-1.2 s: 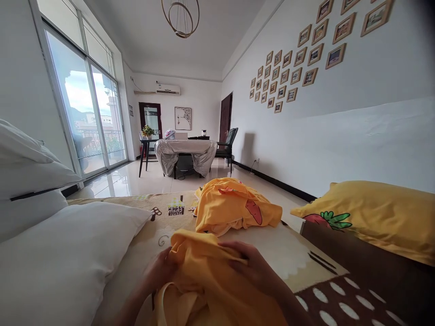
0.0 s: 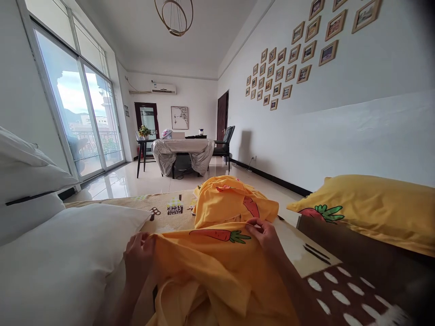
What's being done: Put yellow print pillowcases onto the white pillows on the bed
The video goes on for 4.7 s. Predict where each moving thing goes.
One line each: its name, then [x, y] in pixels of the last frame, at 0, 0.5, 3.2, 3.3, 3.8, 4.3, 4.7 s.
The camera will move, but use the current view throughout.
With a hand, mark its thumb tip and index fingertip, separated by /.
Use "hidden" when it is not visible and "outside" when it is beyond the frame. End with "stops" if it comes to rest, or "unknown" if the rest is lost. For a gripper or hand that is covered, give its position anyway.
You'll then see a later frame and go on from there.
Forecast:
yellow print pillowcase: [214, 274] [219, 278] [206, 286] [215, 285] [212, 284] [209, 293] [208, 294]
left hand: [154, 236]/[150, 240] [222, 299]/[227, 297] [102, 246]/[100, 230] [145, 247]/[149, 232] [185, 294]/[189, 286] [191, 285]/[178, 293] [178, 262]/[174, 270]
right hand: [245, 223]/[246, 227] [240, 229]/[240, 230] [265, 221]/[267, 214] [259, 229]/[256, 217] [267, 228]/[265, 227] [243, 256]/[235, 243] [251, 259]/[249, 261]

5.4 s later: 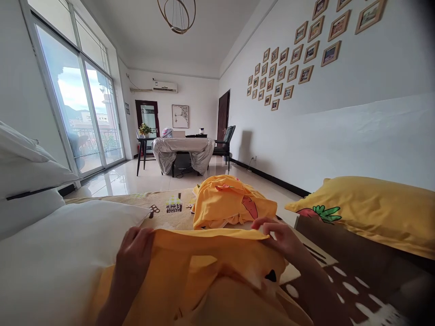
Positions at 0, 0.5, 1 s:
yellow print pillowcase: [207, 276] [203, 273] [213, 269]
left hand: [153, 234]/[155, 234] [125, 238]/[130, 233] [159, 238]/[160, 235]
right hand: [257, 236]/[273, 242] [260, 226]/[260, 222] [292, 222]/[290, 210]

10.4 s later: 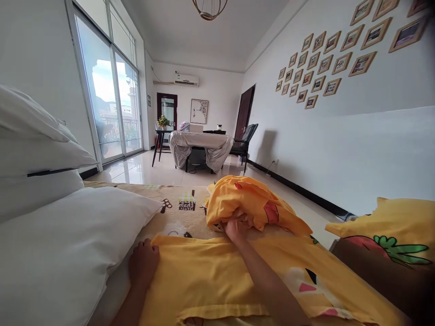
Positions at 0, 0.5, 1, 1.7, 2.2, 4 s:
yellow print pillowcase: [228, 285] [232, 289] [238, 297] [240, 308] stops
left hand: [152, 247]/[151, 249] [152, 244]/[152, 249] [147, 242]/[150, 234] [196, 264]/[196, 251] [197, 264]/[196, 253] [192, 263]/[199, 246]
right hand: [224, 222]/[241, 208] [223, 244]/[226, 228] [291, 258]/[286, 246] [243, 266]/[239, 252] [300, 258]/[298, 256] unknown

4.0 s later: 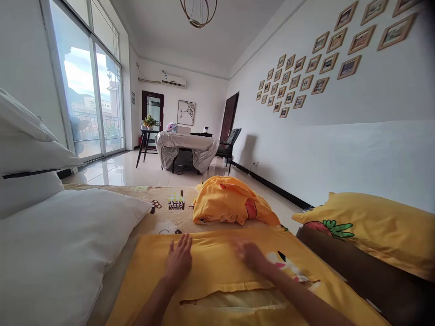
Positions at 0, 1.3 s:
left hand: [185, 254]/[190, 239] [193, 256]/[193, 247]

